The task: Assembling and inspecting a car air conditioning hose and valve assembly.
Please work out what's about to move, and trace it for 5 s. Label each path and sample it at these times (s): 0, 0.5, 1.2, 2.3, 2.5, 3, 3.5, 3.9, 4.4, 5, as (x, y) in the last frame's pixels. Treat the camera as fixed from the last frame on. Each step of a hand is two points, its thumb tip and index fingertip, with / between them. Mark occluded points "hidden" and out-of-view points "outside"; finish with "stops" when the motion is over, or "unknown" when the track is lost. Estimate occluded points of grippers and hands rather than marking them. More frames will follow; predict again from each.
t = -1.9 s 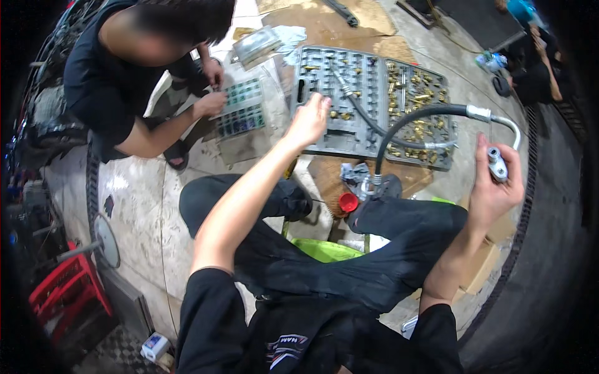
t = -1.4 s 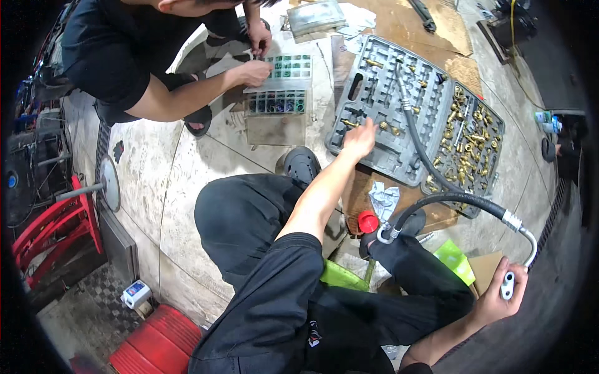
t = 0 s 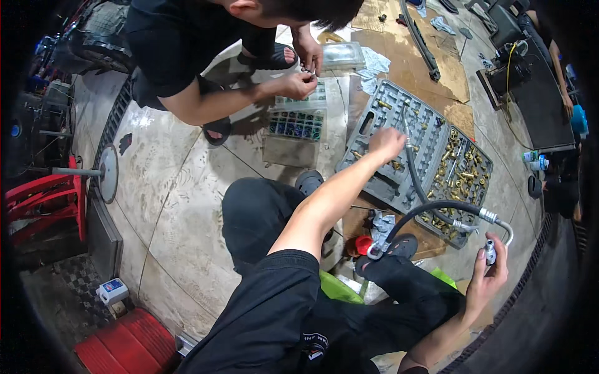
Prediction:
black A/C hose with bent aluminum ends: (432, 205) (463, 190) (429, 250) (489, 233) (486, 226) (477, 213) (480, 227) (462, 215) (457, 216) (462, 223)
red plastic cap: (362, 245) (362, 245) (362, 245) (386, 204) (385, 187) stops
small light blue rag: (382, 225) (382, 225) (382, 225) (382, 225) (382, 225) (374, 228) (452, 237) (488, 252) (470, 261) (426, 215)
left hand: (404, 136)/(396, 141) (443, 184)/(435, 191) (454, 212)/(429, 231) (369, 214)/(382, 196) (372, 192)/(380, 175) (372, 240)/(371, 237) (462, 221)/(447, 228) (457, 259)/(490, 263) (448, 267)/(468, 266) (424, 248)/(435, 238)
right hand: (481, 252)/(491, 238) (482, 238)/(507, 221) (451, 248)/(474, 223) (511, 265)/(529, 260) (508, 267)/(528, 261) (502, 264)/(527, 255) (469, 263)/(503, 237) (462, 258)/(502, 229) (458, 264)/(485, 233) (483, 259)/(513, 247)

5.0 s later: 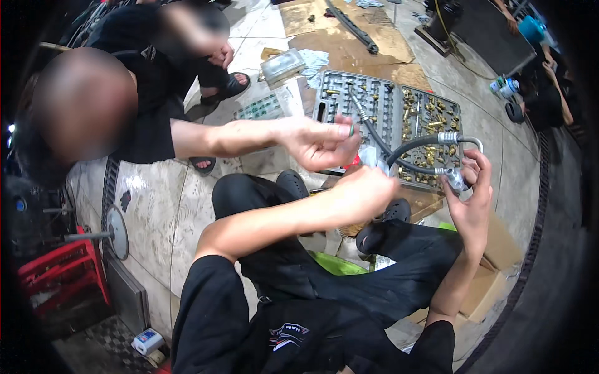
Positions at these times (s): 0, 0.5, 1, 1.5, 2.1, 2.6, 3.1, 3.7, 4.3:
black A/C hose with bent aluminum ends: (402, 150) (417, 145) (400, 143) (416, 129) (405, 132) (416, 133) (396, 153) (406, 141) (405, 136)
small light blue rag: (373, 159) (387, 192) stops
green O-ring: (352, 130) (342, 149) (373, 135) (451, 179) (445, 172) (474, 187) (464, 198) (472, 169) (489, 190)
left hand: (385, 190)/(393, 177) (342, 149)/(360, 138) (380, 137)/(388, 129) (444, 168)/(445, 168) (442, 170)/(440, 166) (466, 191)/(479, 172) (463, 179)/(470, 185) (469, 176)/(473, 159) (479, 191)/(488, 177)
right hand: (447, 176)/(469, 148) (445, 185)/(466, 154) (430, 188)/(460, 163) (438, 184)/(475, 166) (432, 186)/(462, 161) (470, 192)/(491, 181) (476, 188)/(482, 190) (476, 171)/(484, 163) (481, 193)/(498, 184)

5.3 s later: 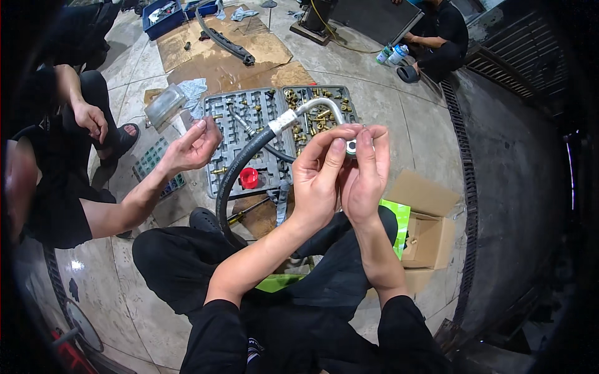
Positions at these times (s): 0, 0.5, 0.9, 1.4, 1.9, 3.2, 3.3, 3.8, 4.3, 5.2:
black A/C hose with bent aluminum ends: (234, 168) (250, 146) (233, 117) (233, 128) (269, 188) (277, 164) (271, 185) (332, 146) (391, 111) (355, 115)
green O-ring: (351, 151) (367, 80) (345, 66) (315, 90) (334, 81) (347, 75) (360, 80) (371, 133) (368, 167) (364, 166)
left hand: (339, 142)/(349, 132) (354, 103)/(358, 64) (296, 75)/(325, 30) (272, 90)/(293, 48) (315, 103)/(325, 28) (335, 96)/(343, 54) (346, 98)/(354, 59) (361, 146)/(371, 111) (365, 176)/(359, 151) (344, 180)/(364, 149)
right hand: (366, 134)/(361, 138) (399, 108)/(387, 67) (347, 96)/(365, 41) (315, 110)/(339, 59) (354, 110)/(379, 47) (388, 83)/(401, 22) (406, 63)/(355, 15) (405, 89)/(407, 64) (420, 124)/(430, 90) (398, 115)/(397, 85)

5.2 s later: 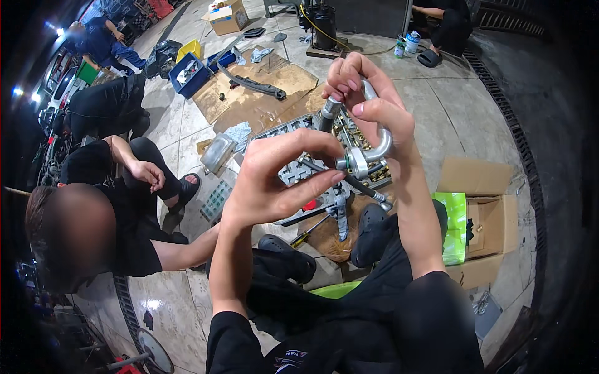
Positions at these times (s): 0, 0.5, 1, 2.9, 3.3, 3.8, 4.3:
black A/C hose with bent aluminum ends: (326, 126) (317, 165) (308, 219) hidden (387, 100) (365, 139) (417, 131)
green O-ring: (347, 163) (362, 155) (368, 134) hidden hidden hidden hidden
left hand: (335, 178)/(339, 149) (353, 173)/(345, 136) (349, 153)/(342, 121) (296, 204)/(310, 203) (297, 200)/(309, 190) (319, 214)/(326, 205) (310, 213)/(303, 219)
right hand: (364, 111)/(357, 86) (365, 104)/(355, 82) (355, 97)/(343, 81) unknown

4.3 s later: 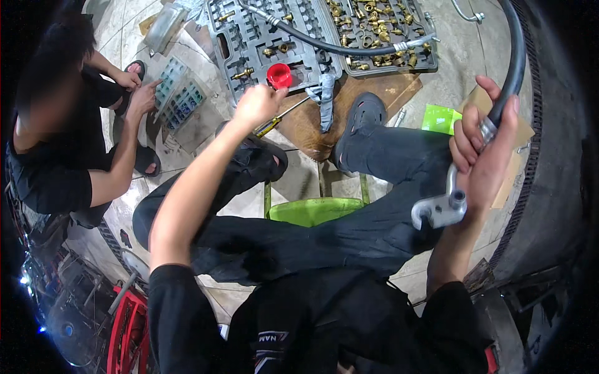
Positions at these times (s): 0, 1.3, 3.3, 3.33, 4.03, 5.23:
black A/C hose with bent aluminum ends: (517, 51) outside (351, 13) (350, 15) outside outside
yellow and black screwdriver: (277, 121) hidden (335, 187) (334, 189) (360, 174) hidden
left hand: (282, 97)/(273, 104) (310, 175)/(357, 130) (344, 185)/(344, 179) (346, 189)/(347, 182) (350, 185)/(359, 170) (371, 201)/(373, 190)
right hand: (516, 101)/(476, 79) (426, 26)/(418, 6) (370, 67)/(383, 16) (366, 71)/(379, 19) (393, 50)/(406, 17) (380, 66)/(375, 43)

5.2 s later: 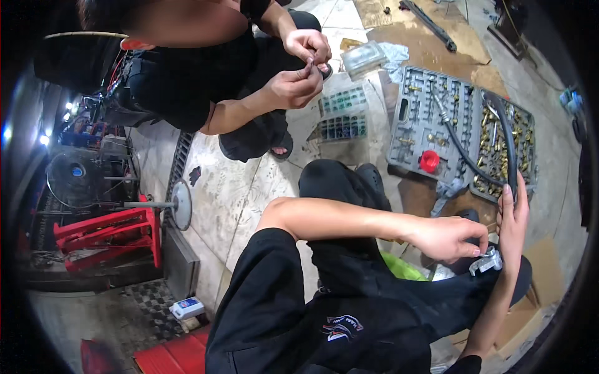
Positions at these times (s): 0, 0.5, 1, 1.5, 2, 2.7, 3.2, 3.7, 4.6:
black A/C hose with bent aluminum ends: (506, 126) (563, 143) (562, 141) (564, 150) (537, 144) (481, 202) (478, 204) (472, 204) (460, 204)
yellow and black screwdriver: hidden hidden hidden (453, 241) (416, 235) (380, 238) (362, 230) (366, 268) (428, 268)
left hand: (477, 254)/(476, 252) (471, 260)/(481, 258) (465, 235)/(465, 240) (449, 247)/(455, 249) (423, 267)/(435, 243) (401, 266)/(406, 250) (350, 252)/(365, 229) (323, 288)/(357, 266) (409, 273)/(431, 261)
right hand: (508, 187)/(509, 173) (544, 200)/(535, 189) (535, 202)/(525, 196) (539, 198)/(527, 190) (510, 192)/(498, 186) (434, 255)/(453, 224) (390, 267)/(399, 245) unknown

